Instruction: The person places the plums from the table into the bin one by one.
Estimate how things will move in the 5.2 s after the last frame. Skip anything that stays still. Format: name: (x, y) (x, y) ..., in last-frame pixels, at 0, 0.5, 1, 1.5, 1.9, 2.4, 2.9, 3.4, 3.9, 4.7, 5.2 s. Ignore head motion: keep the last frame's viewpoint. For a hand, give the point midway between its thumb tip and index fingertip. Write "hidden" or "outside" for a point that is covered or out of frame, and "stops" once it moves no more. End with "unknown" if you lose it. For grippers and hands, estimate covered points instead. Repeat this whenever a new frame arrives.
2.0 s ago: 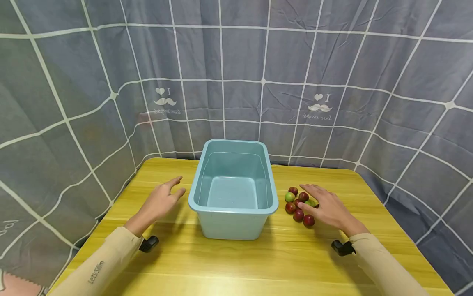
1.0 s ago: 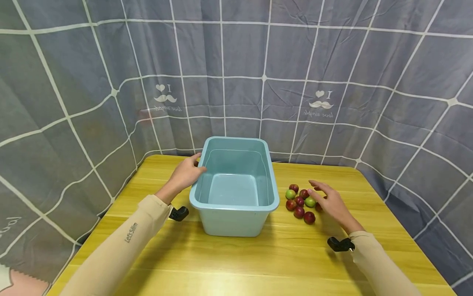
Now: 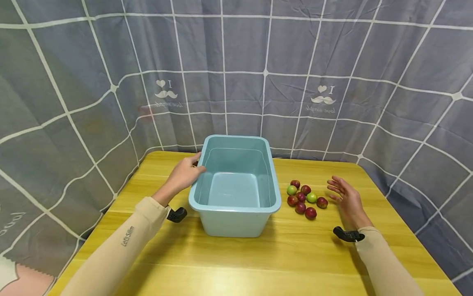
right hand: (335, 179) (333, 186) (329, 190) (325, 194) (323, 196) (321, 198) (320, 199) (319, 200) (319, 200) (319, 199) (321, 197)

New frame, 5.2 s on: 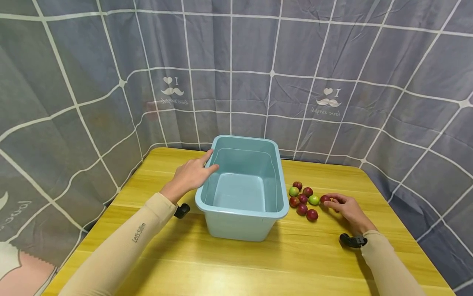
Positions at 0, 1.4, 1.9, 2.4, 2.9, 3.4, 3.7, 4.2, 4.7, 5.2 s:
red plum: (325, 200) (315, 172) (305, 161) (293, 155) (285, 151) (271, 147) (262, 148) (251, 156) (251, 167) (249, 188)
right hand: (323, 199) (313, 172) (303, 162) (290, 155) (281, 151) (267, 147) (257, 149) (247, 158) (244, 168) (245, 171)

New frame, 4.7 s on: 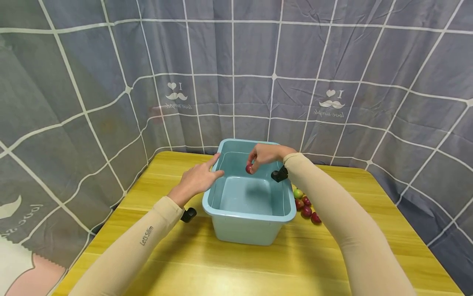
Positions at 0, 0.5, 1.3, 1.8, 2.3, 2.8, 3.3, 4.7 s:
red plum: (250, 169) (247, 191) stops
right hand: (247, 171) (248, 173) (253, 167) (262, 162) (276, 159) (296, 158) (312, 163) (322, 187)

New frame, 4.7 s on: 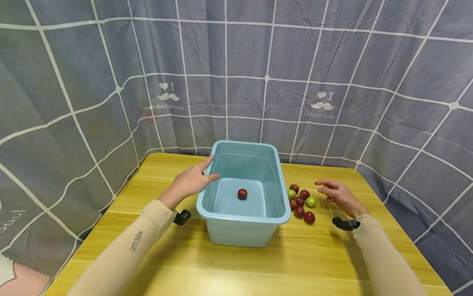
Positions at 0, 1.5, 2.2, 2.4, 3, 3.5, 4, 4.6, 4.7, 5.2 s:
green plum: (310, 202) (310, 202) (310, 202) (310, 201) (312, 201) (312, 198) (313, 195) (313, 189) (312, 187) (309, 178)
right hand: (314, 187) (311, 199) (310, 200) (310, 200) (312, 199) (312, 197) (312, 195) (312, 188) (312, 186) (310, 177)

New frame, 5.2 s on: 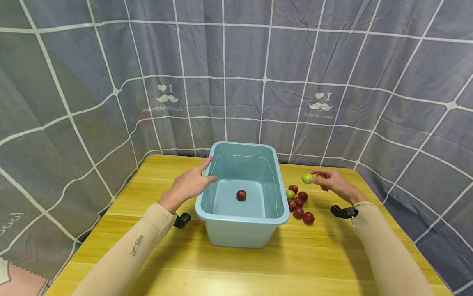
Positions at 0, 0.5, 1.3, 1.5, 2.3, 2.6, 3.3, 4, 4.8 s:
green plum: (307, 178) (301, 168) (281, 157) (276, 155) (253, 155) (248, 161) (242, 176) (243, 183) hidden
right hand: (308, 178) (301, 167) (282, 155) (275, 154) (252, 156) (246, 160) (239, 177) (240, 183) (248, 174)

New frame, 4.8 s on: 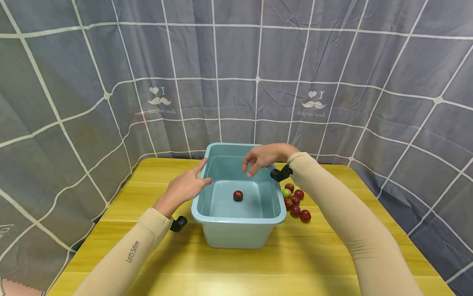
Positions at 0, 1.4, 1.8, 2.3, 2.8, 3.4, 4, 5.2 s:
right hand: (243, 175) (284, 161) (295, 167) (305, 179) (309, 195) (308, 208) (306, 212) (305, 215)

